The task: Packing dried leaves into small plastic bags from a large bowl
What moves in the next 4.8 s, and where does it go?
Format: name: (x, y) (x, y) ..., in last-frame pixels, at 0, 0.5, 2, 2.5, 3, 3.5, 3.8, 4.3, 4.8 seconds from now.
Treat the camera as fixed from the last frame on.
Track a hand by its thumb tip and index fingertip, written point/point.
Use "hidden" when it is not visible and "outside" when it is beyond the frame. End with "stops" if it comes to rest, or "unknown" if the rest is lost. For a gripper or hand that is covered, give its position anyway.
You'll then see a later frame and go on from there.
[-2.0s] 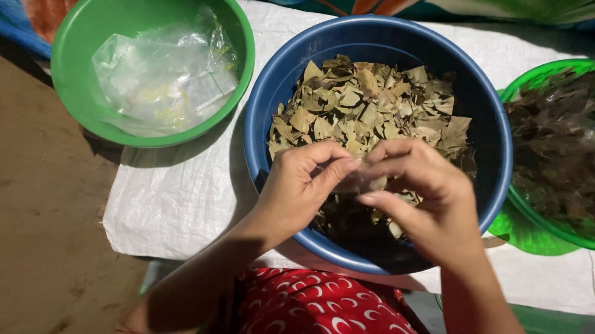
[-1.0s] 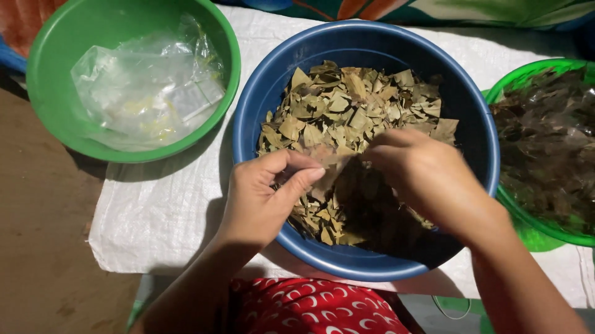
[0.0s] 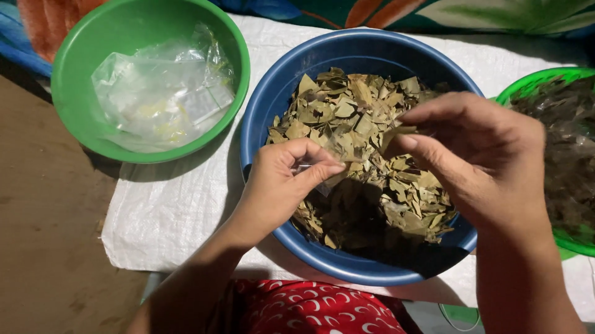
small clear plastic bag: (327, 163) (333, 171) (319, 172) (339, 182) (344, 189) (328, 170) (335, 174) (343, 188) (342, 188)
dried leaf piece: (396, 135) (357, 158) hidden hidden hidden hidden hidden hidden hidden
dried leaf piece: hidden hidden hidden (380, 166) (377, 167) (388, 144) (373, 135) (358, 167) (364, 172)
left hand: (337, 170)/(337, 170) (340, 177)/(344, 170) (316, 189)/(320, 180) (335, 189)/(343, 171) (344, 190)/(341, 184) (327, 168)/(330, 177) (328, 173)/(331, 181) (341, 185)/(345, 182) (338, 190)/(347, 175)
right hand: (403, 147)/(409, 117) (361, 162)/(373, 154) (388, 209)/(364, 187) (399, 174)/(388, 159) (398, 173)/(396, 156) (408, 143)/(411, 131) (388, 139)/(390, 119) (376, 171)/(368, 157) (386, 169)/(382, 159)

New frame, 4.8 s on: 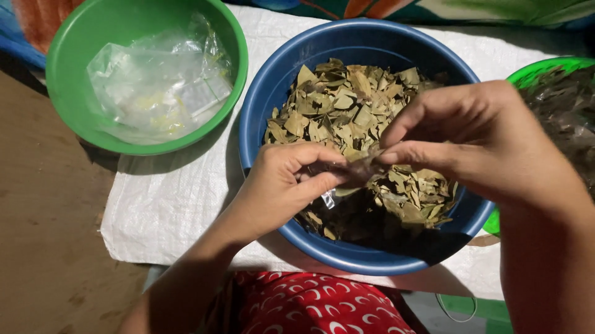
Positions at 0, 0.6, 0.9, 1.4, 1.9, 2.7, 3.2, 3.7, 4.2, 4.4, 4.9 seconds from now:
small clear plastic bag: (344, 178) (343, 178) (341, 184) (354, 189) (343, 204) (379, 227) outside (550, 192) hidden hidden hidden
left hand: (339, 180)/(349, 164) (347, 188)/(357, 163) (357, 191)/(357, 171) (358, 201)/(368, 175) (341, 215)/(368, 179) (368, 225)/(377, 166) (355, 255)/(346, 225) (359, 253)/(352, 243) (355, 248)/(352, 241) (355, 245)/(353, 236) (354, 249)/(352, 244)
right hand: (389, 158)/(385, 147) (380, 167)/(380, 164) (363, 174)/(370, 171) (391, 200)/(374, 186) (355, 216)/(347, 199) (396, 237)/(403, 232) outside (557, 212)/(558, 198) (545, 207)/(544, 194) (536, 186)/(533, 172) (457, 173)/(451, 168)

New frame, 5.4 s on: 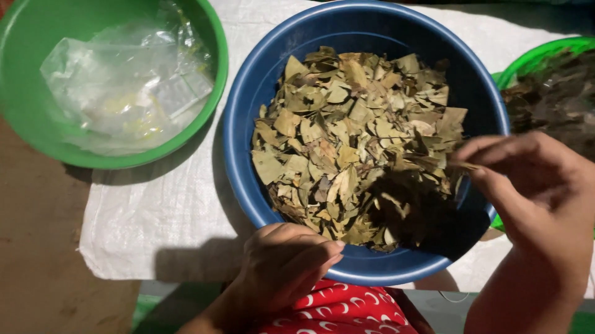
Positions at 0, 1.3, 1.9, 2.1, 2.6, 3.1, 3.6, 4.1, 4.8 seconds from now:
small clear plastic bag: hidden hidden (151, 50) (145, 49) (142, 66) (166, 79) (316, 158) (333, 166) (348, 186)
dried leaf piece: (461, 166) (404, 206) (394, 209) (403, 206) (403, 207) (400, 205) (387, 158) (404, 145) (367, 182)
left hand: (341, 255)/(340, 248) (155, 100)/(160, 86) (145, 58)/(145, 66) (145, 50)/(145, 45) (156, 64)/(135, 83) (161, 73)/(156, 67) (307, 159)/(323, 154) (320, 173)/(319, 170) (339, 186)/(345, 178)
right hand: (478, 171)/(484, 164) (416, 219)/(413, 198) (413, 227)/(405, 208) (420, 218)/(419, 203) (421, 220)/(413, 207) (424, 216)/(412, 198) (402, 171)/(401, 153) (420, 154)/(445, 143) (383, 189)/(384, 180)

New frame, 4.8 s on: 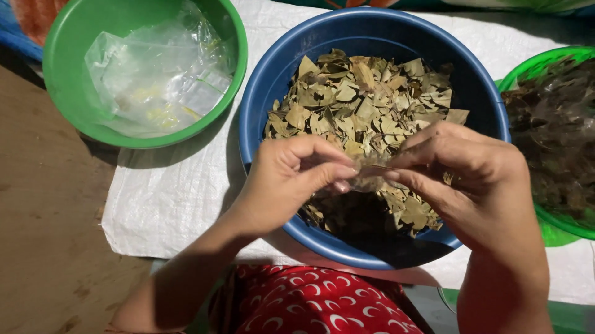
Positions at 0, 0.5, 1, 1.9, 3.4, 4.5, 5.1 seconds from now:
small clear plastic bag: (355, 174) (358, 176) (361, 182) (352, 181) (356, 169) (358, 167) (340, 166)
dried leaf piece: hidden hidden hidden hidden (377, 149) (375, 155) (394, 132)
left hand: (346, 175)/(353, 167) (350, 187)/(357, 168) (367, 189)/(363, 178) (348, 192)/(353, 168) (353, 164)/(365, 154) (351, 154)/(367, 143) (332, 155)/(338, 145)
right hand: (389, 179)/(390, 169) (387, 175)/(390, 169) (371, 190)/(380, 188) (412, 228)/(396, 217) (400, 150)/(401, 135) (398, 157)/(400, 146) (420, 132)/(423, 122)

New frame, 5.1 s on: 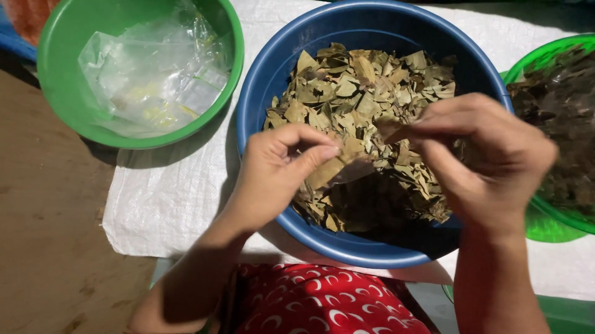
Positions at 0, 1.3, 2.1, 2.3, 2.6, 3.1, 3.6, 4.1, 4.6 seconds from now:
small clear plastic bag: (340, 165) (340, 160) (361, 165) (362, 162) (347, 159) (348, 172) (338, 166) (334, 169) (354, 150)
dried leaf piece: (394, 131) (347, 156) hidden hidden hidden hidden hidden hidden hidden
dried leaf piece: hidden hidden hidden hidden hidden hidden hidden (430, 131) (409, 124)
left hand: (332, 154)/(338, 144) (350, 159)/(341, 133) (370, 173)/(372, 145) (382, 170)/(378, 149) (335, 154)/(335, 150) (345, 183)/(348, 172) (337, 178)/(339, 165) (335, 178)/(333, 166) (353, 146)/(350, 127)
right hand: (422, 130)/(423, 120) (366, 163)/(366, 150) (393, 168)/(395, 162) (378, 161)/(387, 155) (467, 116)/(463, 93) (476, 124)/(452, 99) (413, 152)/(403, 128) (454, 140)/(440, 135) (425, 136)/(433, 119)

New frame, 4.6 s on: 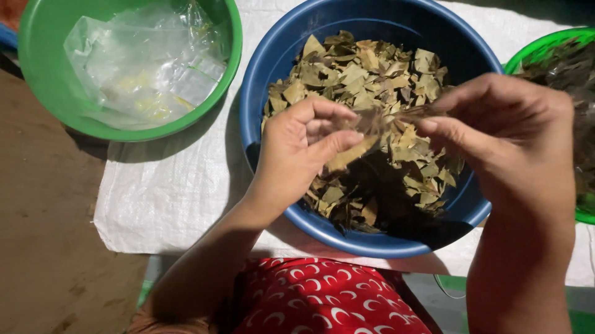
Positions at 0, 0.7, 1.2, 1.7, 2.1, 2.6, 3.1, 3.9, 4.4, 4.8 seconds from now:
small clear plastic bag: (355, 141) (358, 159) (355, 156) (348, 157) (345, 158) (348, 163) (351, 170) (370, 179) (363, 168) (365, 164)
dried leaf piece: (411, 114) (406, 134) (419, 129) (427, 124) (400, 114) (401, 127) (365, 150) hidden hidden hidden
dried leaf piece: hidden hidden hidden hidden hidden hidden hidden hidden (421, 158) (406, 130)
left hand: (354, 137)/(351, 117) (355, 161)/(354, 146) (352, 159)/(350, 134) (343, 146)/(347, 144) (341, 144)/(356, 146) (344, 152)/(355, 150) (359, 159)/(360, 149) (361, 173)/(367, 164) (359, 176)/(368, 164) (357, 172)/(367, 146)
right hand: (427, 126)/(435, 109) (436, 142)/(440, 137) (466, 128)/(460, 120) (470, 118)/(472, 114) (438, 108)/(444, 102) (444, 117)/(440, 118) (380, 154)/(380, 150) (403, 179)/(390, 170) (454, 171)/(444, 154) (441, 124)/(439, 107)

